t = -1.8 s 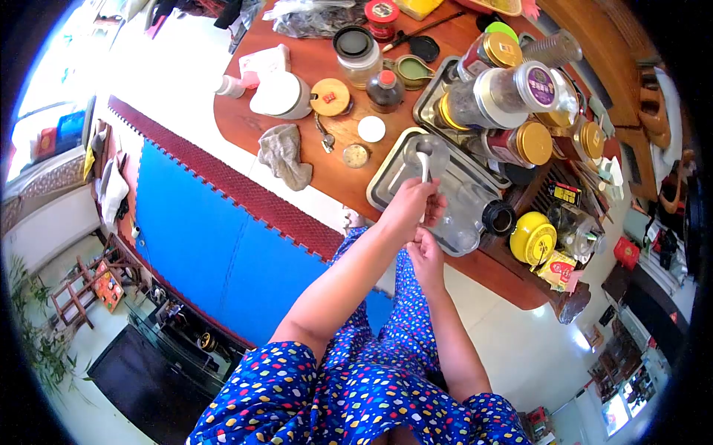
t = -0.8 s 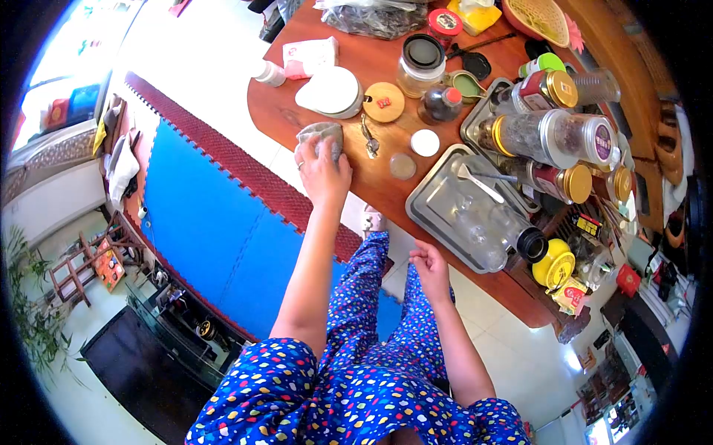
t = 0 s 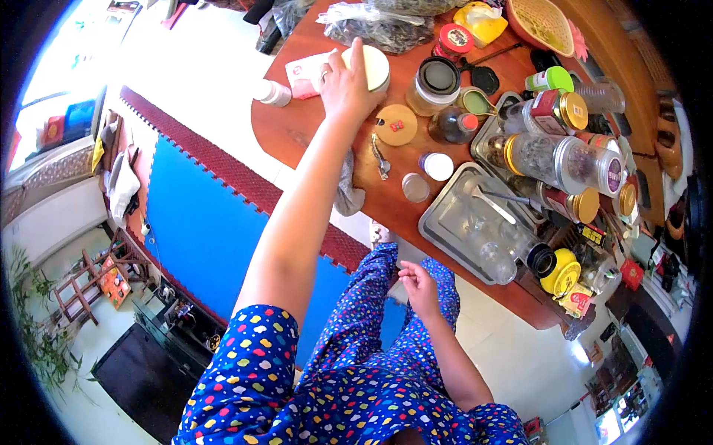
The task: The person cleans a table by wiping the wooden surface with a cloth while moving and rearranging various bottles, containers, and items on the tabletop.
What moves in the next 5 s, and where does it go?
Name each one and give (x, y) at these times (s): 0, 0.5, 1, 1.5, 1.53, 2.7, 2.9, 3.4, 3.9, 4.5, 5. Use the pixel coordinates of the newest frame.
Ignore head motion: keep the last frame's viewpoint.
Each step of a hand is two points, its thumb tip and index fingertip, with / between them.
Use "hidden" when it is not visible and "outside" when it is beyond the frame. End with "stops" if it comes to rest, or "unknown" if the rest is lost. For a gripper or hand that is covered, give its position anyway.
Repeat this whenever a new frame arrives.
grey cloth: (349, 189) (334, 172) (340, 117) (338, 144) (338, 142) (373, 197) (375, 201) (382, 208) (367, 179) (329, 166) (329, 166)
small metal tool: (380, 159) (380, 159) (380, 159) (396, 176) (395, 178) (605, 319) hidden hidden hidden hidden hidden
small clear toothpick jar: (416, 187) (416, 187) (416, 187) (416, 187) (416, 187) (416, 187) (416, 187) (416, 187) (416, 187) (416, 187) (365, 164)
left hand: (383, 92)/(358, 37) (363, 205)/(339, 175) (349, 149)/(349, 118) (333, 174)/(350, 144) (334, 172)/(349, 141) (390, 230)/(401, 206) (387, 239)/(400, 215) (397, 248)/(408, 223) (384, 214)/(393, 186) (375, 195)/(385, 164) (377, 175)/(369, 146)
right hand: (403, 277)/(401, 263) (398, 259)/(396, 245) (379, 224)/(383, 197) (377, 178)/(382, 170) (377, 180)/(381, 173) (600, 321)/(598, 318) (594, 296)/(595, 294) (592, 298)/(595, 293) (476, 339)/(475, 334) (426, 162)/(450, 142) (423, 165)/(452, 148)

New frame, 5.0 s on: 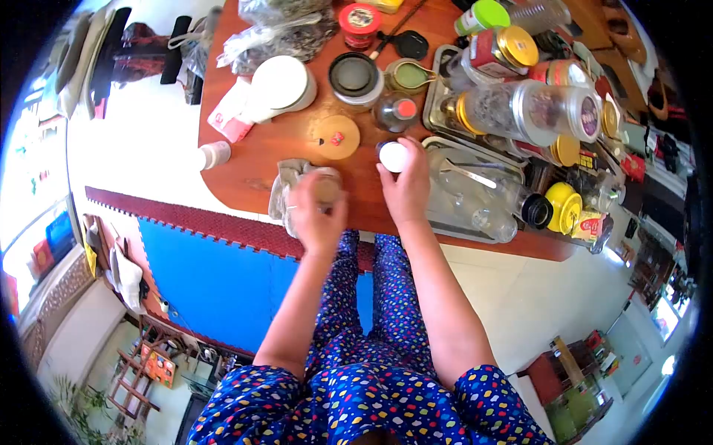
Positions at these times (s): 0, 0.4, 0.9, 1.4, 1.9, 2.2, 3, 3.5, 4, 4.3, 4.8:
grey cloth: (290, 191) (290, 191) (350, 182) (374, 183) (380, 168) (393, 174) (402, 208) (402, 208) (402, 208) (406, 181) (388, 164)
small clear toothpick jar: (325, 187) (275, 149) (266, 154) stops
blue bottle with white cap: (392, 156) (393, 211) (421, 258) (422, 258) (423, 257) (413, 258) (425, 260) (416, 257) (414, 256) (420, 257) (423, 256)
dark bottle with red cap: (396, 111) (396, 111) (396, 111) (396, 111) (396, 111) (396, 111) (395, 111) (313, 193) (282, 187) stops
left hand: (340, 194)/(319, 172) (292, 154)/(255, 135) (371, 206)/(373, 177) (384, 198)/(402, 173) (392, 176)/(403, 150) (394, 166)/(382, 142) (418, 113)/(369, 109) (338, 186)/(288, 189) (327, 208)/(292, 212) (394, 175)/(400, 148) (370, 167)/(366, 140)
right hand: (381, 164)/(403, 137) (388, 225)/(409, 202) (416, 272)/(438, 251) (418, 272)/(440, 249) (418, 271)/(440, 249) (409, 273)/(431, 249) (415, 271)/(434, 247) (414, 270)/(433, 247) (410, 269)/(431, 245) (418, 269)/(439, 246) (421, 268)/(441, 245)

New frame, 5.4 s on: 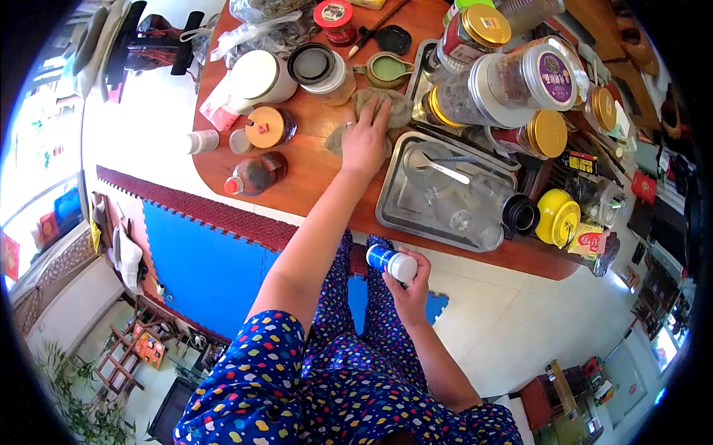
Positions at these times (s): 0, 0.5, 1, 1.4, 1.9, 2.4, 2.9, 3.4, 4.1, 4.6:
grey cloth: (371, 119) (350, 165) (351, 126) (357, 139) (327, 162) (308, 172) (312, 177) (312, 177) (342, 153) (344, 205)
blue bottle with white cap: (391, 263) (386, 260) (386, 264) (384, 261) (373, 217) (347, 178) (354, 117) (364, 106) stops
steel tray with glassware: (443, 191) (443, 191) (443, 191) (443, 191) (436, 206) (424, 207) (438, 206) (444, 194) (430, 195) (430, 195)
left hand: (382, 133)/(389, 101) (365, 177)/(381, 152) (366, 133)/(372, 102) (379, 146)/(396, 124) (352, 176)/(370, 161) (334, 191)/(337, 169) (380, 229)/(375, 218) (381, 191)/(380, 183) (340, 170)/(342, 142) (344, 220)/(360, 208)
right hand: (385, 272)/(409, 252) (380, 271)/(404, 249) (379, 276)/(401, 254) (377, 273)/(400, 251) (360, 234)/(390, 205) (332, 192)/(355, 163) (343, 125)/(353, 98) (344, 111)/(373, 77) (372, 253)/(371, 243) (379, 233)/(367, 231)

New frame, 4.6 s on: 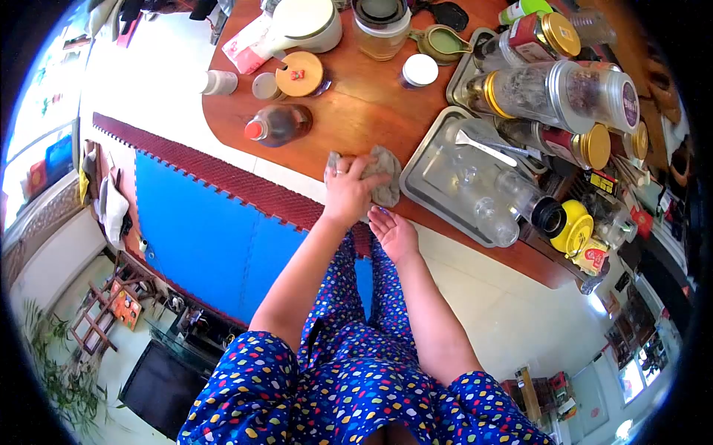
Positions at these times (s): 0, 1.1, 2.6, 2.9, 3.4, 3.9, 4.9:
grey cloth: (370, 175) (357, 159) (282, 131) (284, 130) (285, 129) (287, 129) (248, 49)
white pill bottle: (219, 82) (219, 82) (219, 82) (224, 106) (366, 130) (363, 125) (363, 125)
pink and white tissue pack: (250, 46) (250, 46) (250, 46) (250, 46) (250, 46) (250, 46) (189, 173)
left hand: (366, 191)/(386, 180) (353, 177)/(351, 153) (214, 108)/(182, 89) (226, 113)/(210, 92) (352, 139)/(361, 106) (222, 77)/(217, 56) (188, 189)/(176, 157)
right hand: (395, 211)/(382, 207) (399, 213)/(390, 214) (291, 151)/(276, 126) (285, 152)/(275, 125) (286, 149)/(274, 124) (287, 155)/(276, 126) (246, 66)/(259, 35)

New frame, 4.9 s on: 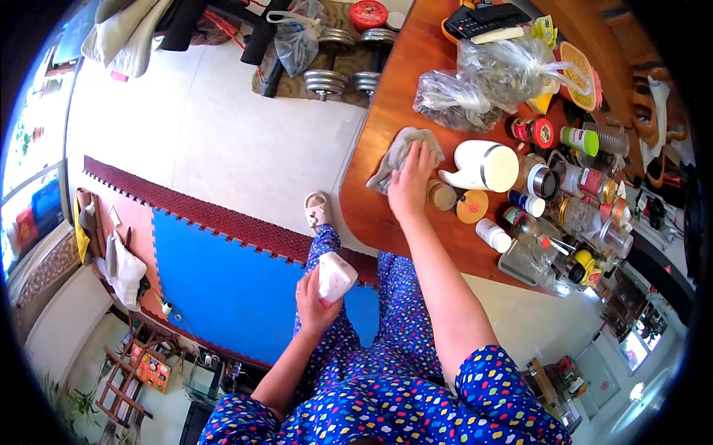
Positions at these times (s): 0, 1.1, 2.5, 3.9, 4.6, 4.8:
grey cloth: (405, 157) (370, 153) (436, 245) (455, 218) (429, 167) (429, 157)
white lidded mug: (485, 167) (485, 167) (504, 158) (507, 152) stops
pink and white tissue pack: (334, 278) (317, 272) (396, 127) stops
left hand: (338, 295)/(318, 265) (326, 288)/(302, 263) (503, 180)/(492, 136) (458, 217)/(458, 189) (379, 167)/(383, 145) (375, 167)/(384, 145)
right hand: (396, 171)/(416, 143) (349, 179)/(357, 145) (423, 265)/(430, 241) (428, 234)/(441, 212) (416, 182)/(428, 155) (416, 167)/(430, 142)

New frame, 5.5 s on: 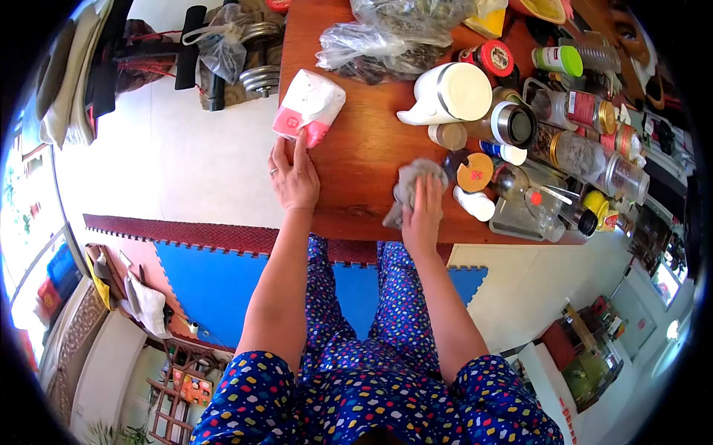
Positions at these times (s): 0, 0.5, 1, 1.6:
grey cloth: (414, 189) (406, 199) (482, 269) (458, 259)
left hand: (305, 156)/(304, 131) (305, 154)/(301, 130) (304, 153)/(300, 128) (304, 157)/(281, 129)
right hand: (406, 206)/(420, 176) (402, 217)/(402, 191) (483, 271)/(491, 260) (469, 262)/(471, 245)

